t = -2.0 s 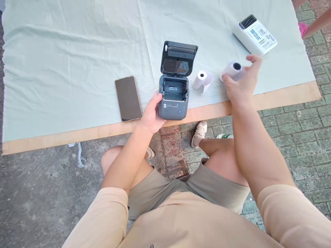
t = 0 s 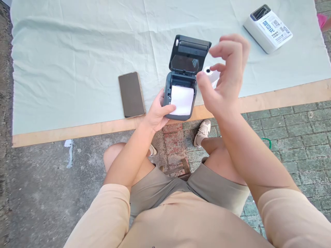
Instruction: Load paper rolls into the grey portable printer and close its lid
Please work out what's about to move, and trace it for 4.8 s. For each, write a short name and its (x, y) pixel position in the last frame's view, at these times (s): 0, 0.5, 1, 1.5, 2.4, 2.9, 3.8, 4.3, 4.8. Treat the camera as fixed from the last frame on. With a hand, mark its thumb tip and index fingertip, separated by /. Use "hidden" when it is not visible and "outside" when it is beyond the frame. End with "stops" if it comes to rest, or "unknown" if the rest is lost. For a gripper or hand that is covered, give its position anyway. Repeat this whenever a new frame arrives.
paper roll with wide black core: (182, 98) (180, 107) (175, 109) (179, 94) (232, 67) (239, 64) (235, 68) (232, 72) (232, 72)
paper roll with narrow core: (209, 73) (209, 73) (209, 73) (209, 73) (209, 73) (209, 73) (207, 73) (185, 89) (176, 93)
left hand: (180, 104)/(176, 90) (177, 102)/(175, 88) (161, 86)/(171, 88) (159, 83)/(175, 86) (170, 90)/(177, 88) (170, 89)/(176, 88) (170, 89)/(176, 88) (172, 92)/(175, 87) (174, 93)/(176, 90)
right hand: (200, 74)/(204, 57) (179, 94)/(180, 71) (179, 101)/(179, 73) (192, 71)/(199, 80) (234, 67)/(240, 44) (223, 71)/(235, 59) (201, 76)/(208, 64) (187, 94)/(179, 81) (174, 102)/(176, 106)

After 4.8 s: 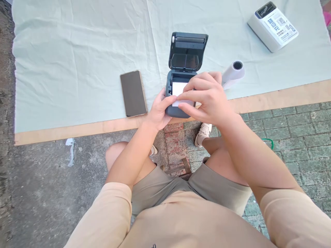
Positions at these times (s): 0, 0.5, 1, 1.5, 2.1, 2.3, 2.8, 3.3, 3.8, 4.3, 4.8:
paper roll with wide black core: (234, 72) (234, 72) (234, 72) (234, 72) (234, 72) (234, 72) (234, 72) (238, 68) (237, 53) (192, 84) (191, 83)
paper roll with narrow core: (180, 92) (186, 106) (181, 107) (187, 97) (230, 70) (216, 80) (205, 79) stops
left hand: (177, 92)/(178, 89) (182, 101)/(180, 87) (166, 85)/(175, 86) (175, 90)/(180, 85) (165, 84)/(174, 86) (166, 84)/(175, 85) (165, 84)/(175, 85) (166, 85)/(174, 85) (167, 85)/(176, 85) (177, 90)/(177, 84) (175, 88)/(176, 84)
right hand: (177, 101)/(178, 105) (198, 74)/(201, 56) (181, 99)/(187, 67) (191, 85)/(184, 84) (230, 63)/(224, 62) (206, 80)/(214, 69) (201, 82)/(204, 71) (226, 72)/(248, 59) (228, 59)/(228, 36) (199, 89)/(186, 86) (196, 88)/(190, 89)

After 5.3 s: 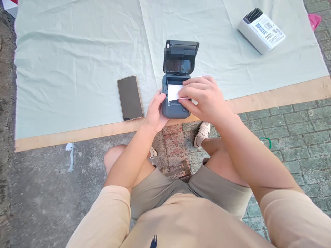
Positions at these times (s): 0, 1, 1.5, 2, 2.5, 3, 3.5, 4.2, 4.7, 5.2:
paper roll with wide black core: (175, 92) (178, 111) (175, 111) (176, 108) (181, 96) (190, 87) (235, 67) (233, 71) stops
paper roll with narrow core: (199, 85) (199, 85) (199, 85) (199, 85) (199, 85) (199, 85) (199, 85) (200, 80) (184, 82) (174, 95)
left hand: (165, 90)/(172, 89) (171, 101)/(174, 90) (161, 89)/(170, 87) (162, 87)/(172, 89) (168, 92)/(176, 90) (173, 95)/(175, 90) (166, 92)/(172, 92) (167, 91)/(174, 90) (169, 93)/(172, 89) (166, 89)/(172, 89)
right hand: (182, 96)/(181, 100) (181, 98)/(181, 78) (180, 98)/(177, 76) (182, 101)/(181, 74) (195, 80)/(187, 73) (192, 94)/(190, 80) (217, 77)/(223, 69) (194, 86)/(199, 69) (188, 87)/(177, 74) (175, 97)/(172, 101)

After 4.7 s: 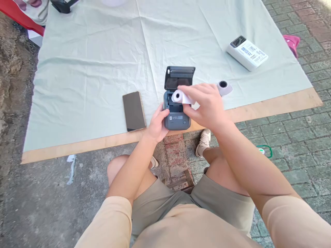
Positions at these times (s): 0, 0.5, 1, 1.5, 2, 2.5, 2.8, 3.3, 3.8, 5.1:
paper roll with wide black core: (223, 88) (223, 88) (223, 88) (223, 88) (223, 88) (223, 88) (223, 88) (223, 88) (223, 88) (177, 109)
paper roll with narrow core: (183, 97) (172, 109) (180, 119) (179, 120) (180, 119) (186, 111) (187, 106) (194, 101) (201, 96) (201, 96)
left hand: (170, 107)/(172, 102) (166, 104)/(172, 103) (177, 118)/(174, 104) (165, 102)/(174, 101) (168, 100)/(173, 100) (177, 110)/(174, 101) (176, 110)/(173, 101) (167, 105)/(170, 104) (167, 107)/(169, 103) (166, 104)/(171, 103)
right hand: (186, 101)/(176, 90) (175, 110)/(172, 113) (198, 82)/(195, 70) (180, 108)/(179, 85) (184, 117)/(182, 88) (187, 107)/(181, 102) (189, 109)/(184, 96) unknown

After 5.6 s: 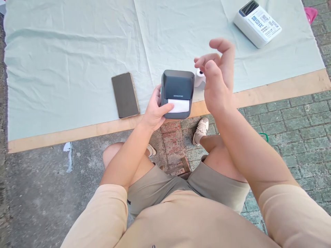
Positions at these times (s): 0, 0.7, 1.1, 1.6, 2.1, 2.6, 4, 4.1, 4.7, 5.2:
paper roll with wide black core: (178, 106) (175, 108) (176, 108) (174, 103) (180, 96) (243, 56) (215, 78) (218, 76) stops
paper roll with narrow core: (199, 76) (199, 76) (199, 76) (199, 76) (199, 76) (199, 76) (199, 76) (199, 76) (203, 67) (179, 80)
left hand: (175, 100)/(169, 87) (159, 85)/(167, 87) (158, 84)/(169, 88) (157, 84)/(171, 86) (170, 94)/(172, 87) (166, 87)/(172, 88) (159, 92)/(167, 88) (158, 92)/(166, 87) (160, 90)/(167, 87) (166, 91)/(168, 86)
right hand: (204, 64)/(206, 48) (174, 99)/(178, 66) (178, 99)/(183, 76) (177, 95)/(182, 73) (184, 92)/(177, 84) (241, 63)/(233, 48) (211, 90)/(226, 60) (218, 85)/(231, 57) (203, 74)/(210, 62) (184, 85)/(175, 81)

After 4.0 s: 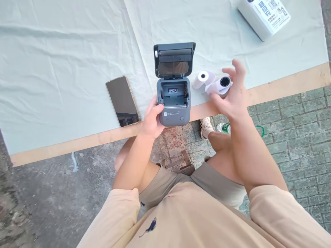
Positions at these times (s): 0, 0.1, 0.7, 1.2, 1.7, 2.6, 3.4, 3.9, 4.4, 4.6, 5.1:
grey portable printer: (174, 101) (174, 99) (174, 98) (177, 103) (175, 100) (178, 101) (174, 100) (180, 104) (177, 98) stops
paper roll with narrow core: (201, 79) (201, 79) (208, 72) (183, 88) (175, 98) (178, 114) (173, 99) (184, 107) (270, 62) (264, 58) (244, 67)
left hand: (162, 100)/(169, 94) (161, 100)/(168, 93) (162, 98)/(169, 93) (169, 100)/(170, 92) (166, 101)/(171, 92) (154, 94)/(171, 94) (158, 97)/(169, 93) (174, 109)/(175, 93) (159, 96)/(172, 93) (160, 94)/(173, 92) (161, 94)/(173, 90)
right hand: (214, 92)/(231, 61) (221, 90)/(237, 59) (206, 77)/(214, 64) (186, 91)/(177, 87) (176, 103)/(173, 106) (177, 105)/(181, 75) (191, 92)/(183, 86) (190, 99)/(180, 95) (271, 59)/(255, 49) (251, 59)/(265, 52) (233, 88)/(245, 72)

